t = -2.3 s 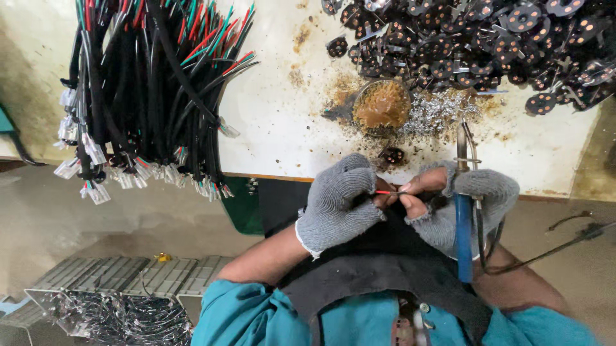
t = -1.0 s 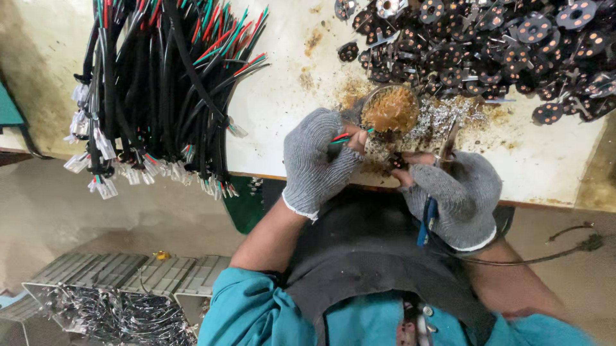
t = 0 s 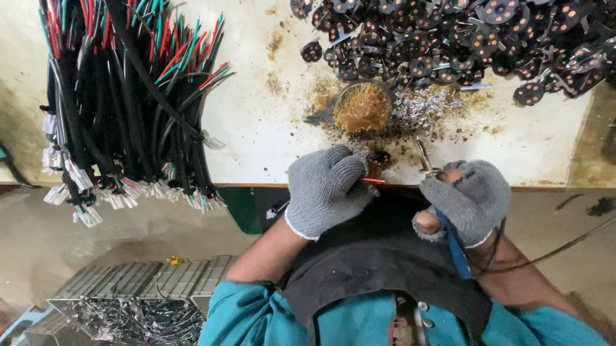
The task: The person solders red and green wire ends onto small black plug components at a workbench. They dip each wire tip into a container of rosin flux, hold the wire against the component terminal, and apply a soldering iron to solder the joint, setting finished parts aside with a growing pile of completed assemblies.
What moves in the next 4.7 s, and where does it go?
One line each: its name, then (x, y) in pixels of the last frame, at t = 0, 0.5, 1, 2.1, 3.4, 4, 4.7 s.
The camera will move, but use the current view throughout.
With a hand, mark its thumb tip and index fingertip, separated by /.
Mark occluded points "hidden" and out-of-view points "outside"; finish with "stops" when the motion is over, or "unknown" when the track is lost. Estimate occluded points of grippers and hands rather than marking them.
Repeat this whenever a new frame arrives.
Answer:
blue-handled soldering iron: (442, 210) (431, 226) (426, 227) (436, 228) (429, 226) (465, 188) (440, 174)
black cable with red and green wires: (366, 180) (368, 175) (370, 172) (370, 173) (370, 173) (373, 171) (375, 168)
left hand: (371, 191)/(361, 175) (372, 181)/(365, 167) (377, 181)/(367, 163) (374, 180)/(366, 164) (376, 182)/(366, 165) (377, 179)/(366, 167) (382, 175)/(365, 168)
right hand: (410, 215)/(424, 187) (407, 213)/(403, 197) (408, 219)/(398, 197) (409, 219)/(408, 205) (409, 216)/(408, 202) (426, 192)/(432, 168) (389, 174)/(418, 150)

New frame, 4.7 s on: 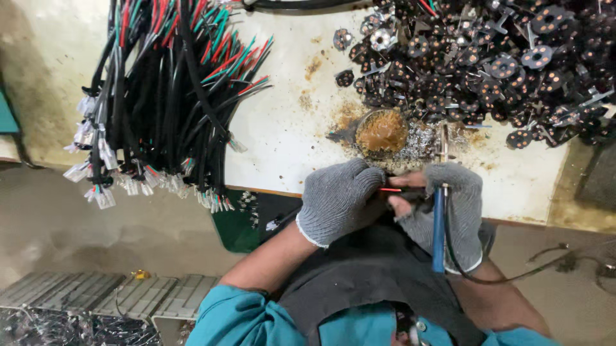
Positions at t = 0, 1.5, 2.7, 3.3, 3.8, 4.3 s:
blue-handled soldering iron: (441, 200) (453, 219) (465, 203) (464, 206) stops
black cable with red and green wires: (383, 189) (367, 204) (332, 126) stops
black disc component with copper terminals: (383, 177) (372, 173) (340, 92) stops
left hand: (388, 196)/(374, 187) (384, 218)/(375, 214) (350, 135)/(341, 129) stops
right hand: (394, 196)/(423, 176) (397, 212)/(407, 211) (418, 179)/(421, 177) (418, 186)/(422, 179) stops

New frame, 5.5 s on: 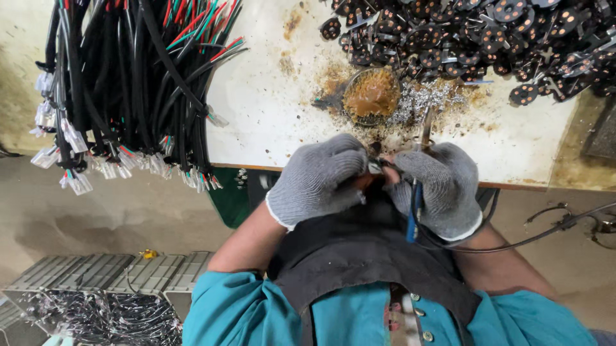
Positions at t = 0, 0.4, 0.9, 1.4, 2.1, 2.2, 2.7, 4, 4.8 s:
blue-handled soldering iron: (418, 185) (417, 182) (417, 182) (427, 213) (411, 218) (412, 218) (414, 216) (418, 219) (420, 216)
black cable with red and green wires: (366, 171) (365, 159) stops
black disc component with copper terminals: (374, 161) (375, 149) stops
left hand: (360, 197)/(358, 175) (360, 171)/(358, 159) (364, 170)/(363, 158) (368, 168)/(364, 158) stops
right hand: (387, 167)/(403, 163) (387, 161)/(390, 156) (391, 163)/(388, 156) (394, 210)/(405, 180) (396, 215)/(396, 201) (394, 213)/(397, 203) (395, 213)/(395, 196) (394, 214)/(397, 200) (396, 211)/(400, 201)

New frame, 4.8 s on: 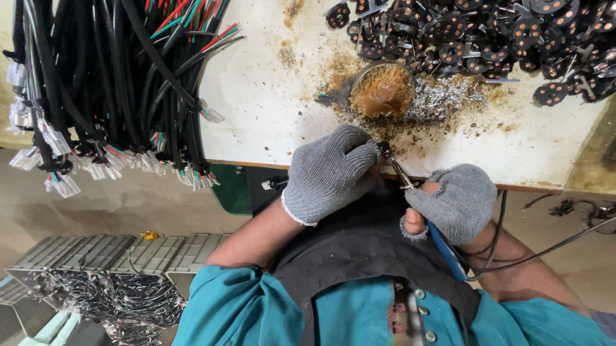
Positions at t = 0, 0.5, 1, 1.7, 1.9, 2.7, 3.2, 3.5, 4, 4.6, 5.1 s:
blue-handled soldering iron: (426, 217) (430, 216) (459, 191) (445, 187) (457, 180) (564, 141) (565, 159) outside outside (591, 95) (530, 167)
left hand: (375, 172)/(374, 156) (374, 172)/(373, 158) (375, 171)/(373, 158) (376, 171)/(373, 154) (376, 172)/(374, 155) (378, 170)/(372, 163) (377, 170)/(372, 161) (380, 161)/(369, 160) (378, 164)/(370, 163) stops
right hand: (402, 211)/(407, 201) (403, 205)/(411, 196) (421, 188)/(433, 172) (404, 167)/(406, 157) (406, 156)/(413, 153) (499, 107)/(526, 97) (497, 116)/(535, 108) (499, 105)/(580, 75) (533, 93)/outside (518, 65)/(582, 57) (468, 141)/(543, 121)

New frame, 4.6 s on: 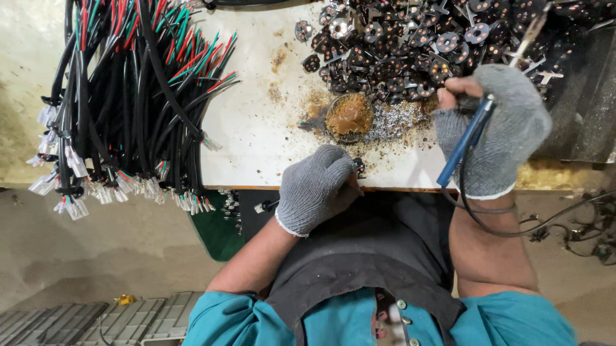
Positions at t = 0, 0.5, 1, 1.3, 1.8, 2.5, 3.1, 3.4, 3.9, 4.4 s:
blue-handled soldering iron: (488, 102) (464, 159) (438, 189) (431, 175) (432, 172) (419, 181) (532, 92) (477, 159) (406, 188) (412, 187)
black disc component with copper terminals: hidden (404, 150) (391, 161) (395, 161) (395, 156) hidden hidden hidden hidden hidden
right hand: (440, 88)/(474, 77) (418, 145)/(465, 125) (409, 183)/(417, 177) (385, 171)/(418, 165) (377, 172)/(412, 163) (391, 180)/(391, 141) (488, 90)/(526, 79) (428, 146)/(434, 139) (391, 169)/(380, 167) (384, 167)/(388, 170)

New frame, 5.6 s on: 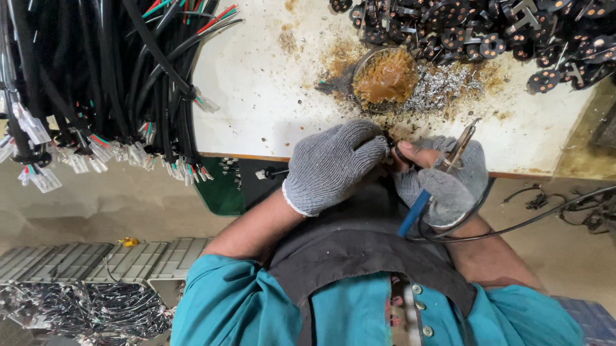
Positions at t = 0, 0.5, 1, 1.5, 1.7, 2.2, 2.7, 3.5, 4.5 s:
blue-handled soldering iron: (439, 178) (460, 166) (440, 168) (427, 169) (424, 165) (454, 160) (448, 173) (472, 166) (434, 153)
black cable with red and green wires: (381, 154) (380, 154) (381, 155) (380, 154) (379, 153) (378, 150) (379, 155) outside hidden
black disc component with copper terminals: (390, 142) (388, 142) (388, 143) (388, 142) (387, 140) (387, 140) (397, 153) hidden hidden
black cable with red and green wires: (149, 46) (149, 46) (149, 46) (149, 46) (149, 46) (149, 46) (149, 46) hidden (104, 19)
left hand: (378, 168)/(382, 145) (373, 166)/(384, 144) (380, 170)/(383, 148) (380, 171)/(383, 149) (378, 168)/(382, 147) (373, 165)/(376, 144) (372, 165)/(373, 156) (407, 39)/(430, 5) (138, 26)/(107, 9)
right hand: (399, 148)/(400, 152) (414, 147)/(425, 141) (418, 149)/(408, 143) (400, 145)/(401, 150) (402, 139)/(415, 136) (402, 143)/(416, 138) (401, 168)/(416, 137) (422, 148)/(440, 132) (382, 147)/(413, 140)

